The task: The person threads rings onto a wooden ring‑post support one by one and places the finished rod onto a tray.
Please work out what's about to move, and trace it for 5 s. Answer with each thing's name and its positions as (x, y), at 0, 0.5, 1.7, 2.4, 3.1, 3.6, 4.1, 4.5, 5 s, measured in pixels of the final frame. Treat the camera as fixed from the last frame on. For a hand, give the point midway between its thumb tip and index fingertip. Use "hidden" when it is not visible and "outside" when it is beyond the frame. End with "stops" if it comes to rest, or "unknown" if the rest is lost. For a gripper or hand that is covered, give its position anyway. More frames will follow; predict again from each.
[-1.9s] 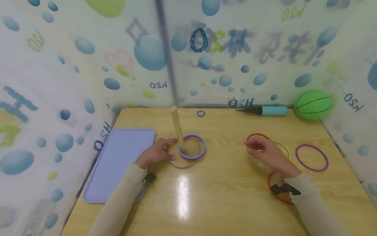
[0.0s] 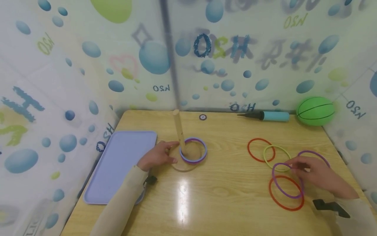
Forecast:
purple plastic ring: (287, 181) (267, 158) (222, 119) (186, 119) (189, 136) (192, 145) (193, 149) stops
right hand: (286, 168) (273, 150) (234, 117) (198, 116) (198, 130) (199, 138) (200, 141) (201, 142) (209, 139)

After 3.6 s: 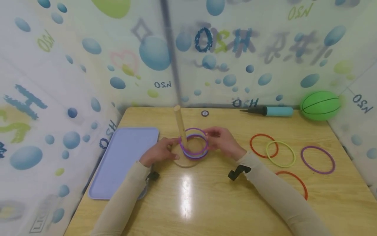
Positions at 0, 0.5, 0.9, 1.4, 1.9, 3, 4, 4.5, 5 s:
yellow plastic ring: (281, 154) (281, 154) (281, 154) (281, 154) (281, 154) (281, 154) (272, 151) (262, 144) (251, 135)
right hand: (201, 135) (202, 138) (202, 139) (211, 135) (228, 137) (276, 135) (274, 139) (269, 135) (260, 127)

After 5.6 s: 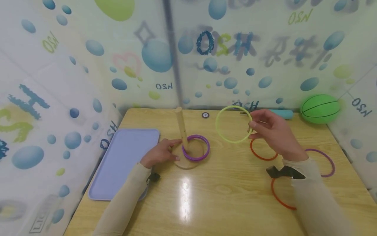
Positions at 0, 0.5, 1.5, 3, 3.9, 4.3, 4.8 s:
yellow plastic ring: (234, 124) (216, 113) (190, 126) (196, 147) stops
right hand: (246, 120) (230, 110) (200, 122) (205, 140) (230, 136) (248, 134) (264, 133)

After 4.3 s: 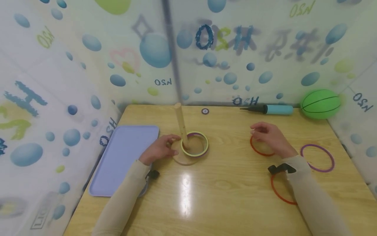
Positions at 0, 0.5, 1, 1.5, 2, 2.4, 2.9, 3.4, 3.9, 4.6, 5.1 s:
red plastic ring: (264, 144) (264, 144) (266, 145) (264, 146) (255, 141) (247, 135) (237, 130) (216, 119) (191, 111) (189, 128) (194, 139)
right hand: (248, 130) (264, 129) (266, 134) (265, 136) (261, 133) (255, 128) (246, 124) (229, 115) (204, 107) (197, 122) (202, 133)

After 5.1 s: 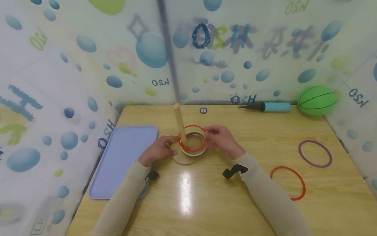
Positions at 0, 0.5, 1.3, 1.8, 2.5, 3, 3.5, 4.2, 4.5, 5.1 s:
red plastic ring: (288, 183) (288, 183) (288, 183) (288, 183) (288, 183) (288, 183) (288, 186) (274, 169) (261, 160) (234, 139)
right hand: (200, 132) (200, 135) (209, 133) (226, 137) (267, 147) (281, 160) (281, 169) (276, 160) (267, 152) (243, 133)

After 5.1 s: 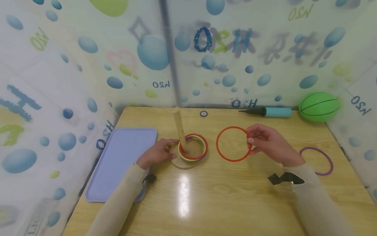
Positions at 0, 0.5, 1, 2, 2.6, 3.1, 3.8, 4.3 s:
red plastic ring: (234, 144) (215, 129) (189, 114) (190, 145) (193, 146) stops
right hand: (243, 138) (228, 122) (203, 110) (196, 137) (201, 138) (216, 134) (246, 134) (271, 138)

